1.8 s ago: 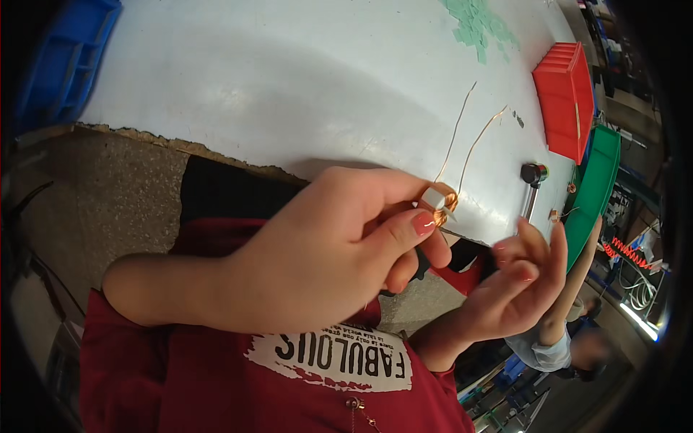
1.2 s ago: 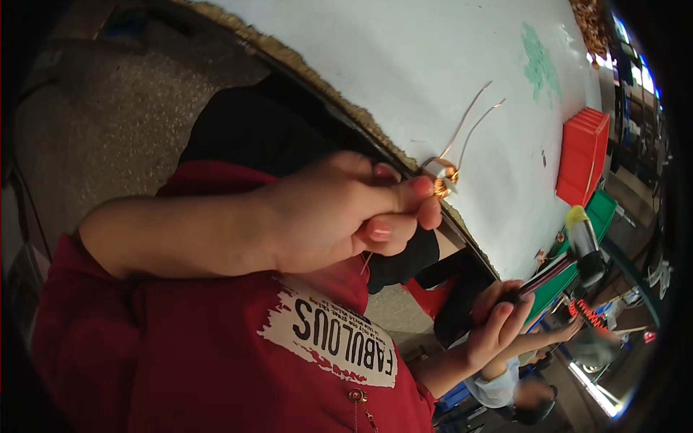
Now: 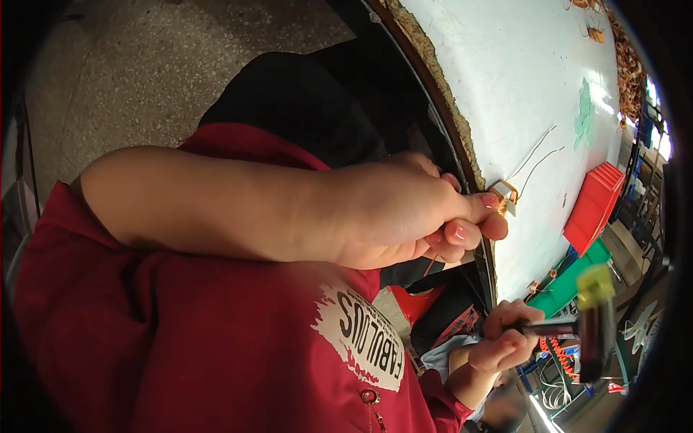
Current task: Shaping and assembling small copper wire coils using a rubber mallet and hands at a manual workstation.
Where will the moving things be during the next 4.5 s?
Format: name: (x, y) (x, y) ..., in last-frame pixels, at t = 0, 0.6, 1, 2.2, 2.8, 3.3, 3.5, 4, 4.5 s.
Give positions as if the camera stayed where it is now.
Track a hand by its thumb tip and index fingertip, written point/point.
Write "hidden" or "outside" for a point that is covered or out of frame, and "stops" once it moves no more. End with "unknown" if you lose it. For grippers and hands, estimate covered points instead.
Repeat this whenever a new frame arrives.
rubber mallet with yellow and black head: (561, 329) (559, 318) (559, 313) (544, 276) (521, 258) (508, 259) (507, 259) (505, 254) (505, 253)
copper wire coil on white ring core: (504, 197) (506, 198) (507, 195) (476, 279) hidden hidden hidden hidden hidden
left hand: (487, 200)/(498, 230) (493, 200)/(502, 232) (493, 199)/(502, 230) (452, 285)/(459, 282) unknown
right hand: (523, 332)/(501, 316) (516, 320)/(496, 317) (524, 322)/(501, 314) (518, 294)/(502, 294) (503, 283)/(494, 288) (495, 283)/(491, 289) stops

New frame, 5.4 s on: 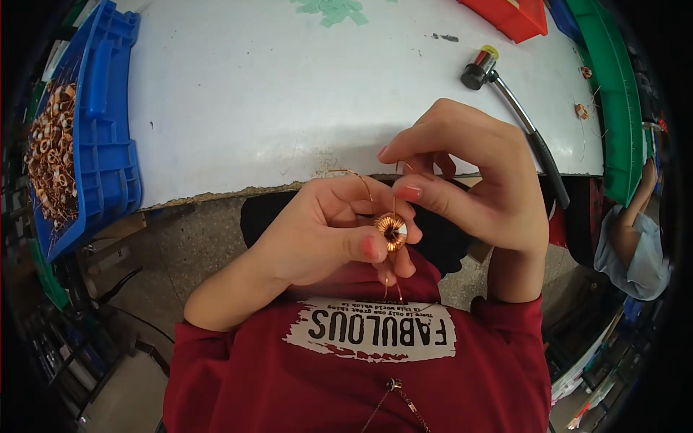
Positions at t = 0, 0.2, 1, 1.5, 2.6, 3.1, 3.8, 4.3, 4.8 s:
copper wire coil on white ring core: (391, 231) (392, 238) (380, 240) (382, 276) (343, 207) (352, 186) (381, 250) (381, 240) (324, 150)
left hand: (383, 248)/(405, 204) (385, 251)/(410, 208) (376, 257)/(400, 213) (375, 298)/(402, 254) (330, 235)/(347, 159) (367, 209)/(368, 147) (386, 280)/(373, 213) (375, 268)/(380, 193) (319, 156)/(353, 113)
right hand: (404, 189)/(396, 157) (401, 211)/(390, 181) (389, 298)/(399, 267) (353, 166)/(379, 225) (366, 326)/(357, 315) (382, 279)/(374, 255) (385, 257)/(395, 271) (431, 170)/(403, 192) (396, 175)/(377, 174)

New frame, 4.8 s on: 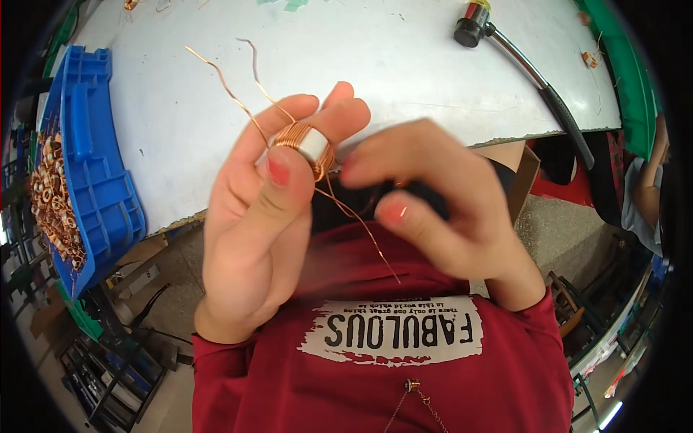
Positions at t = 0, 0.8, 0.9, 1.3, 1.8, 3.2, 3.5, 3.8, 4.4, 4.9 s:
copper wire coil on white ring core: (304, 150) (330, 153) (342, 166) (372, 205) (329, 204) (345, 137) (347, 136) (351, 135) (358, 135) (354, 171)
small pale green spacer: hidden hidden hidden hidden hidden (355, 140) (341, 144) (343, 142) (353, 159) (360, 171)
left hand: (286, 164)/(329, 101) (322, 153)/(319, 94) (353, 175)/(330, 96) (397, 217)/(397, 178) (336, 210)/(354, 205) (336, 152)/(371, 135) (343, 156)/(373, 136) (347, 163)/(365, 139) (357, 177)/(368, 153) (354, 196)/(376, 190)
right hand: (392, 164)/(371, 166) (364, 211)/(346, 209) (377, 205)/(361, 199) (394, 191)/(387, 200) unknown

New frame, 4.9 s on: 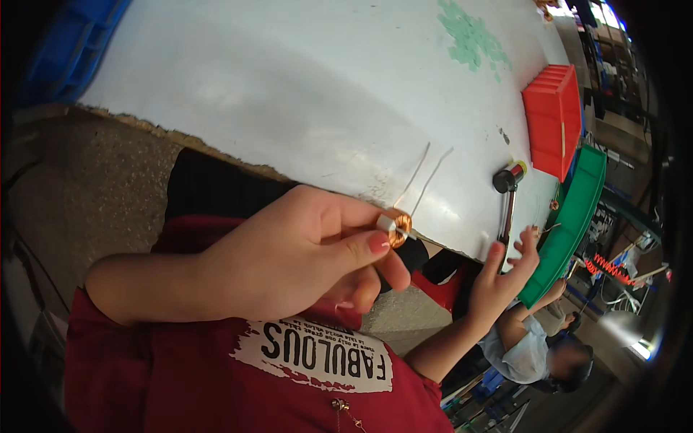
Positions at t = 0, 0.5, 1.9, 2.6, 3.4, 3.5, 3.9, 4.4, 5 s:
rubber mallet with yellow and black head: (508, 212) (531, 270) (504, 253) (536, 239) (493, 201) (491, 201) (483, 203) (506, 210) (506, 210)
copper wire coil on white ring core: (394, 226) (386, 208) (400, 203) (387, 206) hidden hidden hidden hidden hidden
copper wire coil on white ring core: outside outside outside outside outside outside outside (547, 92) (420, 290)
small pale green spacer: (401, 231) (397, 214) hidden hidden hidden hidden hidden hidden hidden
left hand: (383, 249)/(400, 253) (380, 227)/(390, 239) (391, 218)/(403, 235) (379, 226)/(386, 238) unknown
right hand: (499, 250)/(524, 233) (498, 305)/(501, 282) (488, 274)/(497, 267) (502, 271)/(505, 260) (486, 239)/(492, 248) (486, 239)/(491, 248) (478, 243)/(488, 250) (493, 242)/(526, 237) (455, 331)/(446, 325)

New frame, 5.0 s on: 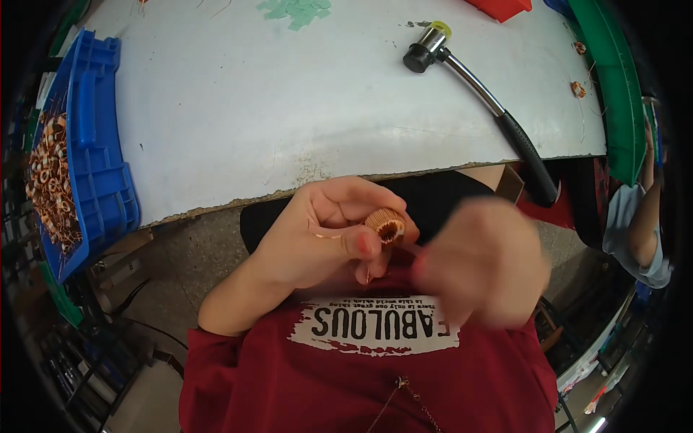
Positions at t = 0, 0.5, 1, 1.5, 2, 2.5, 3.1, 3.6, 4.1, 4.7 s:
copper wire coil on white ring core: (386, 227) (380, 262) (333, 204) (341, 197) (342, 196) (363, 209) (395, 247) (360, 222) (390, 248) (308, 170)
left hand: (378, 253)/(400, 207) (369, 280)/(395, 221) (327, 222)/(351, 154) (342, 224)/(359, 162) (331, 206)/(345, 153) (377, 233)/(328, 111) (394, 256)/(320, 118) (374, 241)/(330, 139) (396, 263)/(394, 186) (299, 182)/(312, 114)
right hand: (423, 259)/(418, 256) (360, 172)/(361, 203) (385, 256)/(390, 227) (377, 265)/(378, 249) (363, 271)/(362, 252) (468, 149)/(424, 151) (355, 247)/(386, 255) (414, 143)/(416, 174) (382, 154)/(395, 184) (340, 240)/(320, 212)

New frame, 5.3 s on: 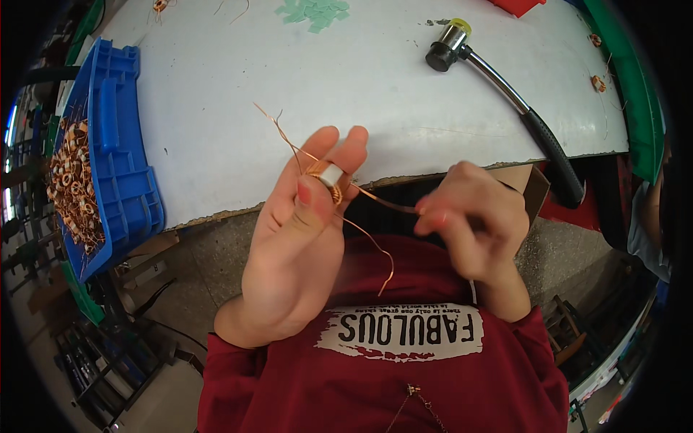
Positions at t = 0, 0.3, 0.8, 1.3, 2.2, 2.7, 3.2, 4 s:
copper wire coil on white ring core: (328, 181) (335, 165) (419, 219) (420, 218) (338, 154) (358, 161) (368, 157) (369, 156)
small pale green spacer: hidden hidden hidden hidden outside (375, 173) (375, 169) (376, 162)
left hand: (300, 175)/(337, 127) (327, 166)/(320, 108) (433, 231)/(429, 163) (429, 238)/(430, 221) (328, 161)/(359, 166) (345, 176)/(382, 154) (360, 175)/(391, 154) (379, 196)/(397, 157)
right hand: (418, 214)/(416, 205) (407, 223)/(401, 212) (440, 201)/(424, 211) (492, 144)/(469, 172) (377, 8)/(370, 1) (397, 172)/(384, 157) (395, 182)/(370, 166) (479, 164)/(480, 110)

